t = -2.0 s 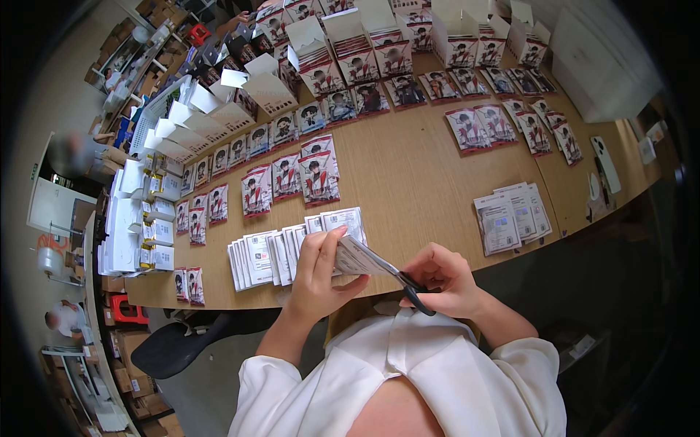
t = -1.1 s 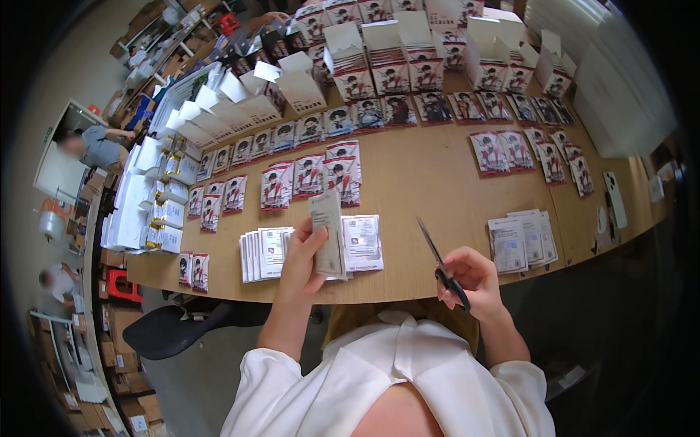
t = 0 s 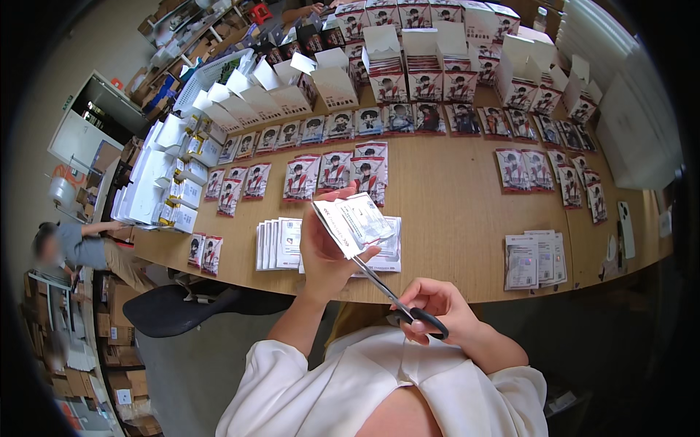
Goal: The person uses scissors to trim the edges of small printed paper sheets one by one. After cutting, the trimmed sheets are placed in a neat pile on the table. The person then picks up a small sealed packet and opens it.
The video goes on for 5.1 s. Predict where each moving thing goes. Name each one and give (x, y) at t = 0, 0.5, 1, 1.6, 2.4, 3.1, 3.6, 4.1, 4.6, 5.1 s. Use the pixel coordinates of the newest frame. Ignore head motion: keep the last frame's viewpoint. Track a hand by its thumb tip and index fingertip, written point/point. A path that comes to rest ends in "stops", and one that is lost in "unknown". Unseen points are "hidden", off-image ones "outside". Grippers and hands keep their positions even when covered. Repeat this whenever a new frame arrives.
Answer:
black-handled scissors: (401, 307) (401, 309) (401, 308) (404, 308) (515, 270) (553, 279) (524, 262) (475, 280) (438, 276) (438, 283)
white printed card packet: (354, 224) (352, 224) (346, 225) (357, 230) (428, 241) (501, 254) stops
white printed card packet: (384, 247) (384, 247) (384, 247) (384, 247) (384, 247) (384, 247) (391, 245) (374, 206) (376, 217) (364, 223)
left hand: (380, 251)/(341, 197) (381, 252)/(339, 198) (382, 251)/(333, 203) (388, 261)/(343, 208) (423, 239)/(429, 231) (485, 269)/(476, 232) (386, 257)/(380, 218) (348, 213)/(357, 209) (358, 221)/(364, 217) (352, 232)/(351, 213)
right hand: (412, 328)/(403, 309) (412, 330)/(404, 311) (408, 330)/(400, 307) (407, 327)/(400, 307) (507, 282)/(517, 264) (545, 286)/(555, 276) (514, 273)/(526, 259) (466, 304)/(474, 277) (443, 300)/(437, 278) (440, 306)/(438, 280)

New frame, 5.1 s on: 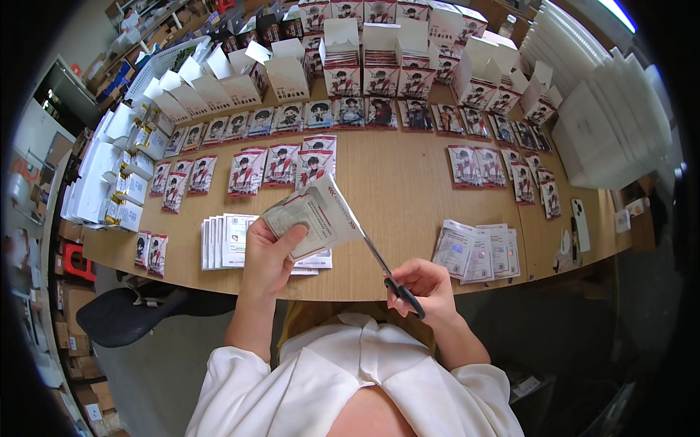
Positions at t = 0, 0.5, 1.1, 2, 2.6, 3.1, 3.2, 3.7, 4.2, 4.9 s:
black-handled scissors: (392, 280) (386, 280) (383, 281) (390, 279) (401, 291) (403, 298) (405, 295) (406, 294) (406, 299) (441, 266)
white printed card packet: (313, 219) (311, 224) (313, 231) (339, 248) (368, 268) (373, 273) (371, 265) (377, 273) (382, 281) (381, 230)
left hand: (300, 228)/(298, 208) (301, 237)/(297, 214) (305, 244)/(301, 221) (328, 257)/(326, 235) (342, 271)/(352, 243) (342, 271)/(353, 251) (335, 262)/(348, 246) (346, 268)/(357, 249) (346, 274)/(359, 255) (351, 227)/(348, 204)
right hand: (395, 302)/(391, 276) (389, 305)/(386, 280) (383, 302)/(382, 278) (387, 296)/(390, 272) (399, 310)/(401, 286) (405, 316)/(403, 299) (407, 314)/(404, 297) (407, 313)/(407, 292) (409, 319)/(407, 300) (426, 288)/(442, 256)

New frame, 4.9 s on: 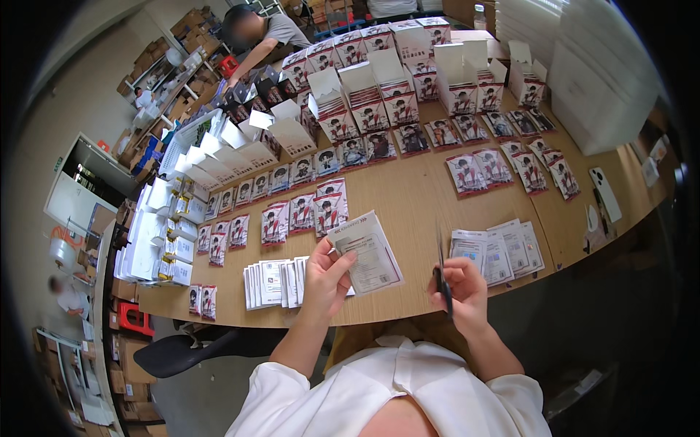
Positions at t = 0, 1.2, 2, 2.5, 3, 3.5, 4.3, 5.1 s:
black-handled scissors: (443, 275) (386, 308) (400, 305) (396, 297) (475, 290) (535, 273) (482, 263) (380, 291)
white printed card packet: (365, 252) (344, 227) (349, 230) (343, 226) (391, 237) (446, 259) stops
white printed card packet: (333, 258) (333, 258) (333, 258) (333, 258) (333, 258) (333, 258) (322, 261) (317, 251)
left hand: (353, 255)/(349, 236) (329, 235)/(332, 219) (340, 242)/(337, 219) (340, 245)/(328, 223) (372, 237)/(368, 219) (446, 249)/(445, 229) (332, 264)/(320, 252) (304, 257)/(305, 247)
right hand: (431, 298)/(442, 266) (389, 328)/(387, 310) (406, 319)/(402, 301) (409, 313)/(403, 295) (471, 298)/(474, 274) (525, 270)/(542, 257) (469, 276)/(481, 253) (386, 312)/(374, 293)

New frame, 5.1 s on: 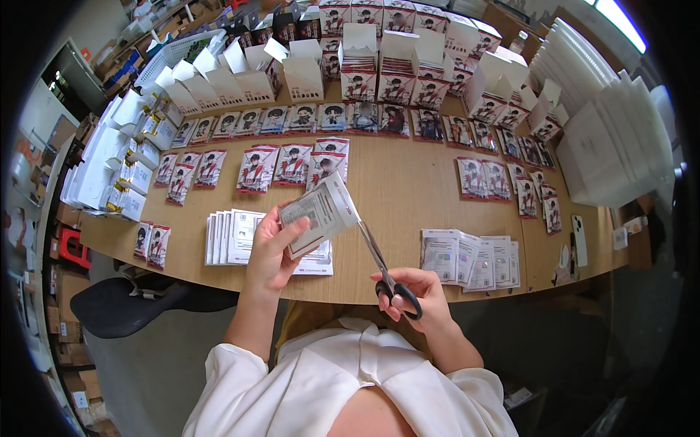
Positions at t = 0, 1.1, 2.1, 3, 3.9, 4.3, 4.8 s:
black-handled scissors: (386, 276) (384, 279) (387, 277) (394, 278) (502, 265) (504, 275) (491, 267)
white printed card packet: (318, 215) (319, 223) (331, 237) (341, 244) (406, 260) (429, 253) (417, 256)
left hand: (303, 219)/(302, 206) (324, 238)/(295, 212) (337, 249)/(304, 224) (348, 258)/(315, 229) (394, 253)/(387, 236) (422, 272)/(420, 244) (322, 254)/(317, 212)
right hand: (391, 301)/(378, 277) (383, 303)/(380, 274) (383, 296)/(388, 267) (385, 290)/(416, 258) (492, 269)/(515, 260) (493, 279)/(515, 272) (480, 273)/(502, 262)

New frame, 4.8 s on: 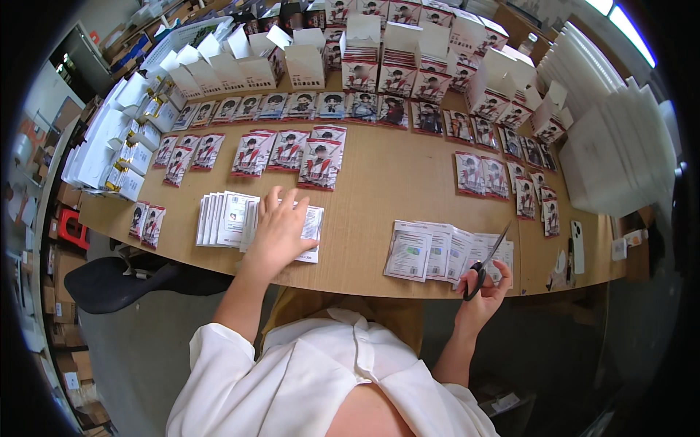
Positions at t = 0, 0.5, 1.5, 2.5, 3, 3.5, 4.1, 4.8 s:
black-handled scissors: (483, 265) (432, 262) (372, 277) (374, 287) (375, 285) (377, 282) stops
white printed card packet: (303, 233) (294, 222) (302, 206) (289, 223) (294, 229) (300, 233) (311, 241) (318, 249)
left hand: (312, 242)/(309, 198) (299, 213)/(280, 200) (298, 206)/(296, 189) (304, 250)/(280, 203) (309, 258)/(286, 209) (313, 260)/(294, 214) (322, 267)/(307, 223) (330, 279)/(314, 231)
right hand: (472, 271)/(495, 261) (420, 277)/(442, 255) (373, 301)/(377, 279) (373, 313)/(380, 288) (371, 309)/(379, 287) (372, 306)/(380, 286) (374, 303)/(382, 283) (375, 304)/(385, 282)

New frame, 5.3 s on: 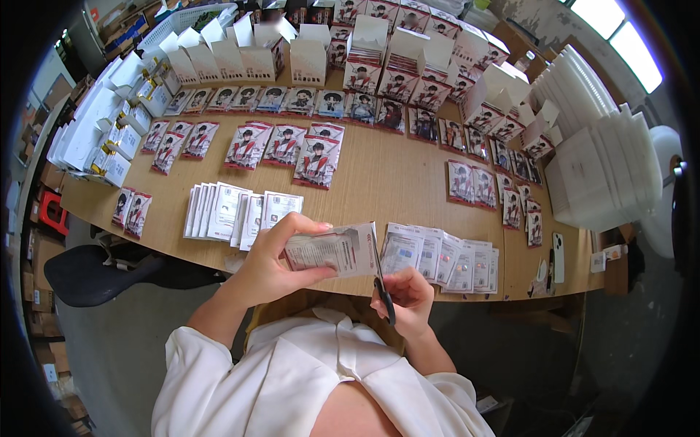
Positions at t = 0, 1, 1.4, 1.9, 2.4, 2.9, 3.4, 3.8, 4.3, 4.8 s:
black-handled scissors: (381, 282) (463, 271) (464, 271) (439, 263) (370, 276) (368, 276) (369, 282) stops
white printed card packet: (331, 251) (385, 241) (387, 247) stops
white printed card packet: (282, 210) (282, 210) (282, 210) (293, 224) (307, 204) (307, 209) (303, 216) (307, 226) (309, 231) (315, 234)
left hand: (331, 279)/(322, 233) (371, 250)/(369, 226) (360, 257)/(352, 213) (295, 231)/(291, 198) (296, 206)/(292, 184) (300, 214)/(298, 183) (302, 243)/(298, 185) (306, 256)/(302, 194) (310, 255)/(307, 199) (316, 256)/(317, 204)
right hand: (372, 304)/(382, 281) (455, 281)/(466, 271) (453, 280)/(464, 271) (424, 274)/(439, 263) (369, 301)/(374, 276) (372, 303)/(372, 279) (372, 309)/(374, 285) (367, 312)/(372, 290) (368, 309)/(374, 288) (369, 307)/(376, 285)

